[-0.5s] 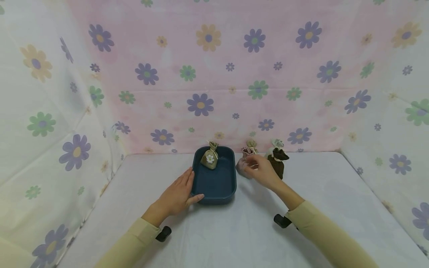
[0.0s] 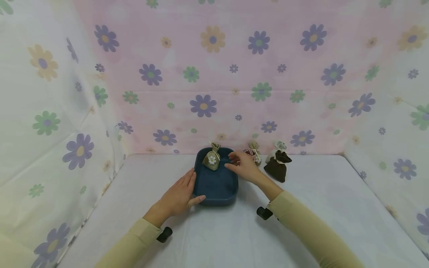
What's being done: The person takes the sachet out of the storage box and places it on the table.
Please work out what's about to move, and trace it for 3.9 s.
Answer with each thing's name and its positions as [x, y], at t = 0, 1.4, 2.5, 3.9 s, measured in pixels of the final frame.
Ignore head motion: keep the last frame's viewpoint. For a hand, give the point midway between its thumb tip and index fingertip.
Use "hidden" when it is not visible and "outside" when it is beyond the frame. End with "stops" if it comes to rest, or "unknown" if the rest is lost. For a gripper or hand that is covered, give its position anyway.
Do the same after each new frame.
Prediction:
olive-gold sachet with white flower: [212, 159] [210, 161] [208, 164] [248, 159]
right hand: [222, 160] [210, 155] [206, 161] [246, 156]

